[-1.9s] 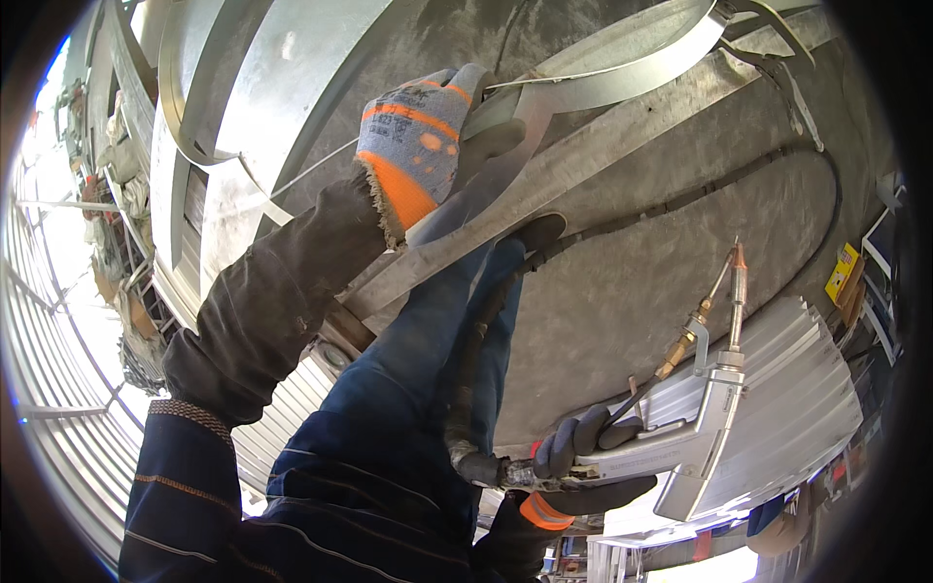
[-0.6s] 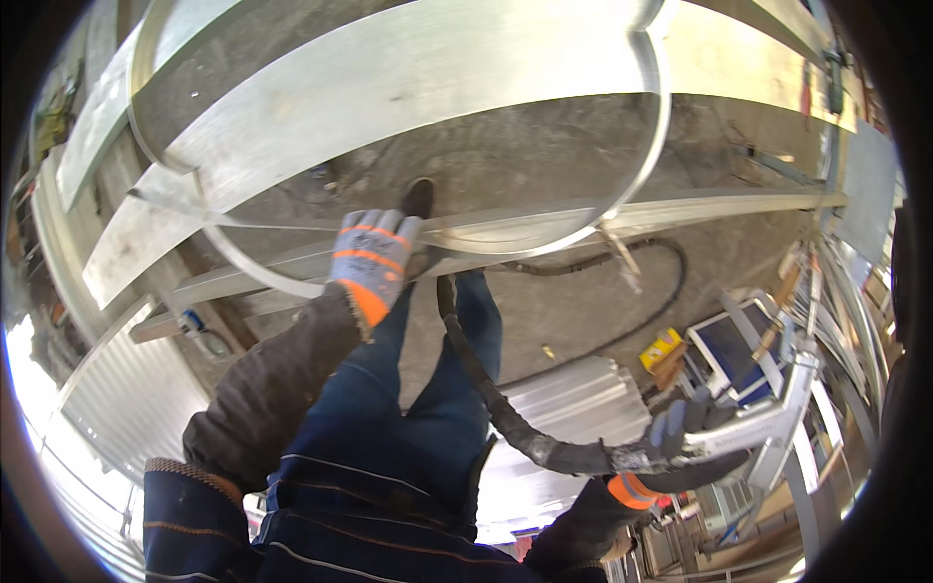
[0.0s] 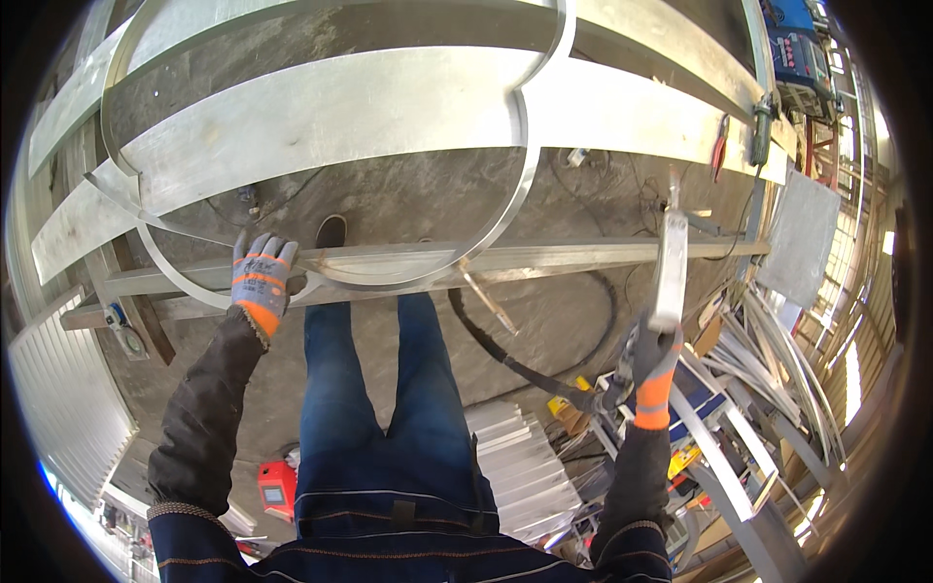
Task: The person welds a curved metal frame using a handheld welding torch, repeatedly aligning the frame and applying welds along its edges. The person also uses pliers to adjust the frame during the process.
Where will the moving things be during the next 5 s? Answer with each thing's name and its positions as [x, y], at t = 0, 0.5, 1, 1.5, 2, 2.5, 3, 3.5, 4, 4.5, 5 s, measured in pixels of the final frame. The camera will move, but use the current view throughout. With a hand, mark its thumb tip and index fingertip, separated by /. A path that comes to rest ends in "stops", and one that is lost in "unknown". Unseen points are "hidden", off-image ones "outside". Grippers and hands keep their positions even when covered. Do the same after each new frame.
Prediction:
silver handheld welding torch: [669, 277] [657, 108] [612, 115] stops
curved metal frame strip: [211, 240] [214, 232] [229, 227] [235, 245] [235, 283] [237, 292] [235, 286] [238, 294] [238, 282] [257, 219] [275, 244]
left hand: [301, 280]/[293, 245] [290, 284]/[272, 252] [310, 268]/[309, 248] [321, 277]/[311, 260] [322, 284]/[308, 272] [319, 288]/[310, 268] [314, 289]/[310, 266] [315, 289]/[307, 269] [309, 286]/[308, 267] [311, 255]/[314, 244] [225, 231]/[223, 213]
right hand: [646, 316]/[646, 305] [646, 122]/[658, 137] [479, 245]/[471, 221] [350, 276]/[352, 268] [353, 278]/[351, 271] [352, 277]/[350, 271] [351, 278]/[350, 270] [348, 279]/[346, 271] [345, 278]/[348, 269] [354, 272]/[353, 266] [406, 276]/[403, 238]

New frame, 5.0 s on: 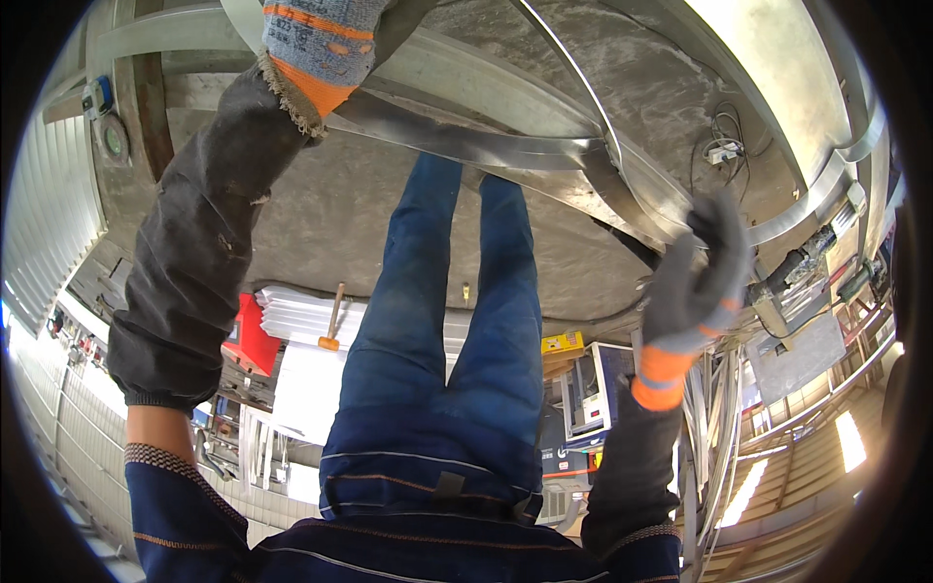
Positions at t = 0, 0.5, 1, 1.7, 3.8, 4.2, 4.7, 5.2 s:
silver handheld welding torch: [845, 216] [845, 207] [844, 212] [840, 204] [833, 231] [840, 282] [758, 382] [584, 397]
curved metal frame strip: [561, 55] [577, 68] outside outside [657, 105] [500, 20] outside [566, 101]
left hand: outside outside [562, 169]/[603, 128] [554, 164]/[583, 121] unknown
right hand: [685, 235]/[725, 198] [826, 233]/[818, 235] [825, 223]/[821, 221] [824, 218]/[820, 214] [798, 255]/[808, 261] [817, 286]/[810, 275] [705, 391]/[711, 378] [548, 429]/[577, 393]

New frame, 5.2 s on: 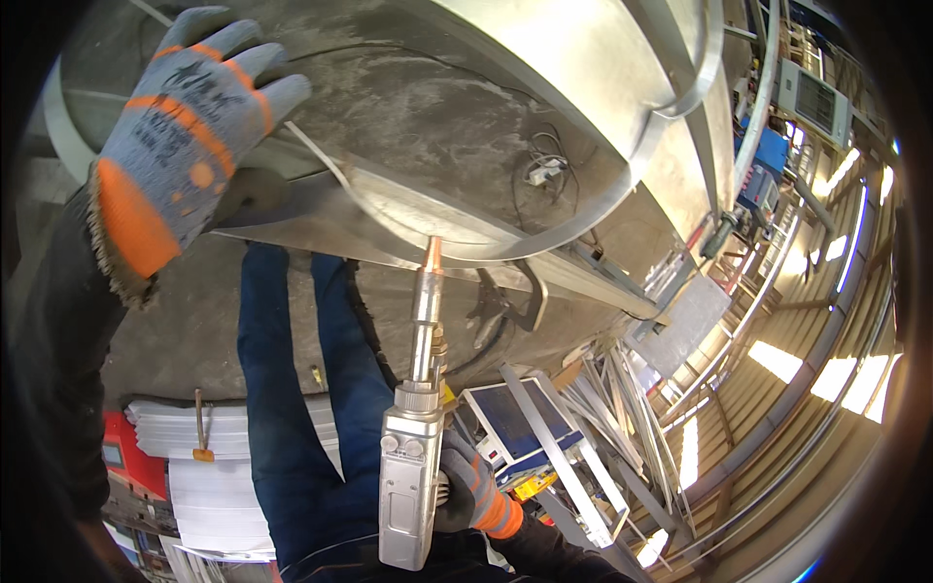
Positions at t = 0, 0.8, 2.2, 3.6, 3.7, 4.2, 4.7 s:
silver handheld welding torch: [413, 459] [367, 497] [398, 439] [358, 404] [356, 403] [348, 405] [371, 428]
curved metal frame strip: [309, 143] [128, 26] [345, 139] [344, 151] [357, 180] [363, 191] [340, 151]
left hand: [266, 135]/[279, 78] [235, 174]/[246, 106] [275, 136]/[306, 88] [293, 141]/[319, 90] [286, 139]/[313, 93] [278, 131]/[310, 95] [271, 124]/[308, 91]
right hand: [407, 497]/[419, 453] [394, 525]/[406, 478] [399, 479]/[405, 427] [370, 463]/[378, 403] [367, 464]/[383, 401] [364, 470]/[384, 402] [379, 484]/[389, 420]

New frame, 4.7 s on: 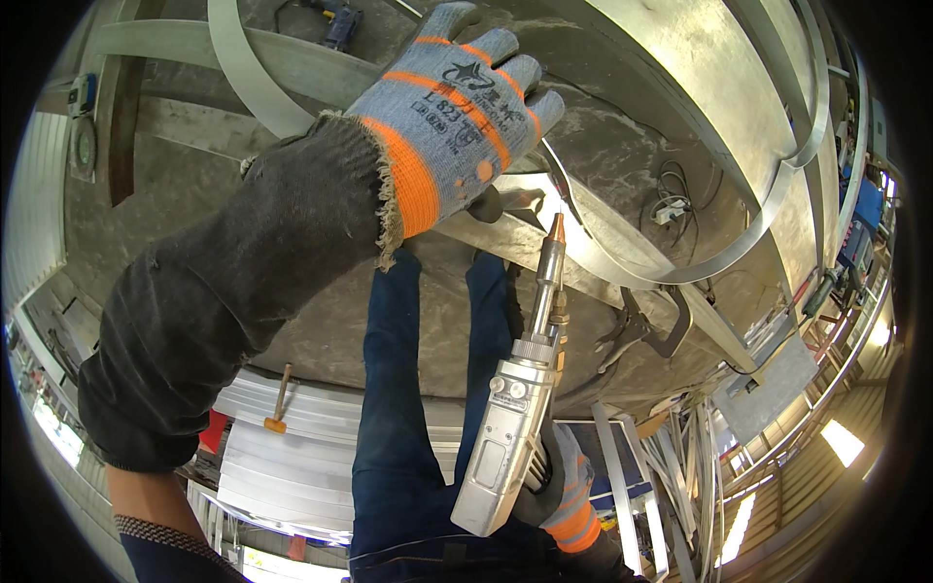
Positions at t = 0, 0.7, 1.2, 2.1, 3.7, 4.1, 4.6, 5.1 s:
silver handheld welding torch: [509, 427] [551, 459] [815, 296] [801, 252] stops
curved metal frame strip: [551, 157] [359, 46] [361, 27] [388, 9] [339, 79] [330, 129] [343, 220] [346, 226]
left hand: [485, 119]/[525, 97] [485, 167]/[521, 140] [485, 202]/[514, 121] [505, 211]/[533, 170] [481, 222]/[515, 162] [482, 220]/[518, 170] [491, 236]/[513, 185] [489, 237]/[520, 179]
right hand: [494, 484]/[528, 422] [531, 491]/[563, 439] [789, 314]/[790, 310] [572, 228]/[597, 186] [550, 222]/[571, 207] [553, 217]/[568, 206] [547, 220]/[565, 211] [545, 222]/[562, 216]

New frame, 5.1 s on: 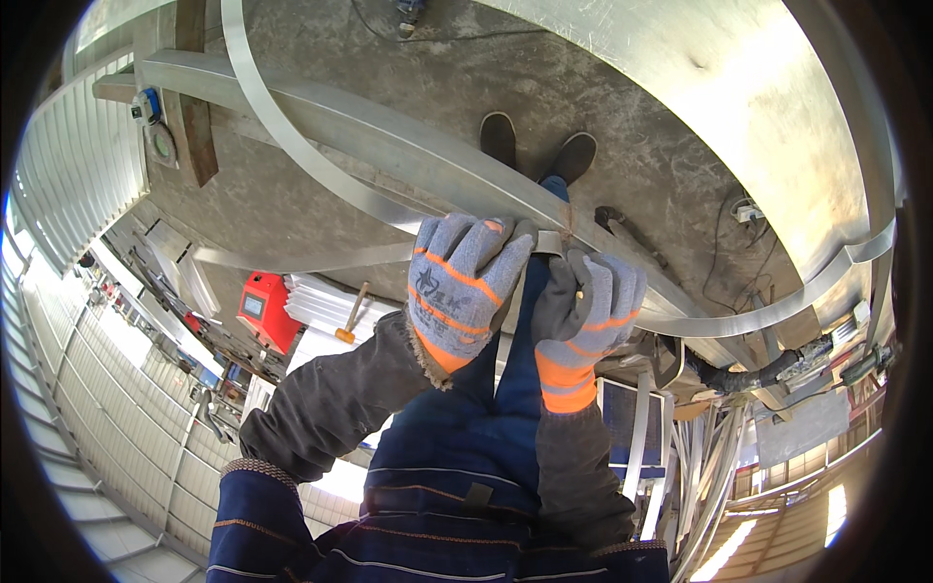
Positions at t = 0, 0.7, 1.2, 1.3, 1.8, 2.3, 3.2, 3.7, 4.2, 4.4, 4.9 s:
curved metal frame strip: [386, 254] [400, 298] [389, 300] [383, 300] [548, 240] [550, 238] [462, 239] [451, 221] [424, 205] [409, 214] [393, 225]
left hand: [503, 269]/[531, 230] [510, 292]/[531, 243] [502, 290]/[533, 242] [497, 285]/[531, 239] [486, 257]/[538, 237] [484, 244]/[542, 233] [439, 239]/[458, 220] [495, 263]/[516, 230] [492, 197]/[518, 207] [483, 197]/[509, 214] [483, 219]/[503, 223]
right hand: [560, 259]/[574, 259] [558, 256]/[576, 256] [563, 260]/[578, 256] [564, 262]/[579, 256] [564, 266]/[577, 255] [566, 268]/[581, 256] [662, 335]/[669, 311] [585, 386]/[591, 375] [742, 381]/[757, 372] [799, 369]/[809, 368] [830, 337]/[834, 331]

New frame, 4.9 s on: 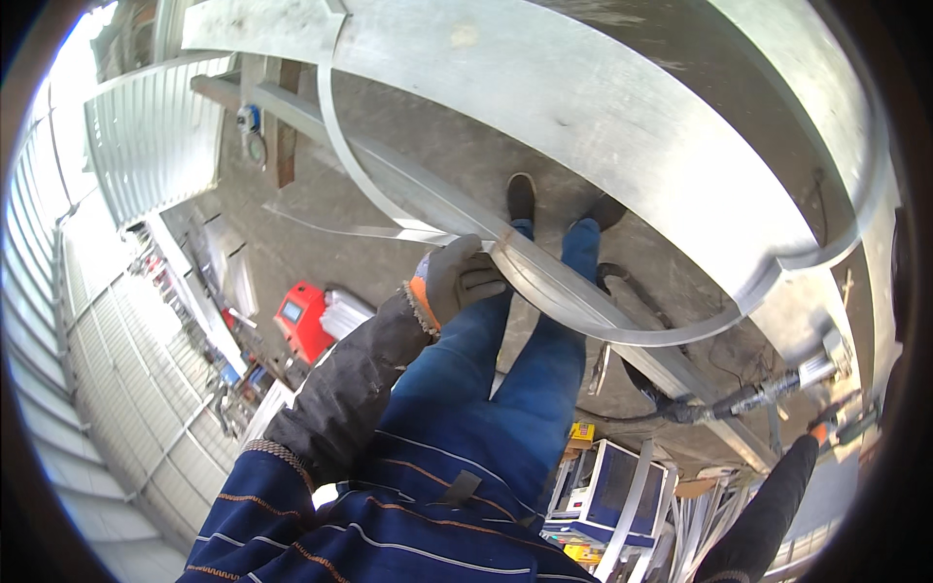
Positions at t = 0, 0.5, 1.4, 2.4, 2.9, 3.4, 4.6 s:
curved metal frame strip: [415, 235] [428, 240] [453, 261] [450, 283] stops
red-handled pliers: [837, 407] [845, 424] [492, 306] [501, 305] [510, 323] stops
left hand: [473, 238]/[491, 246] [480, 246]/[501, 250] [494, 274]/[503, 284] [503, 286]/[512, 291] [506, 282]/[515, 278] stops
right hand: [825, 391]/[830, 386] [840, 428]/[839, 417] [465, 367]/[466, 359] [458, 353]/[475, 341] [462, 373]/[503, 351] [477, 370]/[509, 335] [475, 366]/[512, 343]

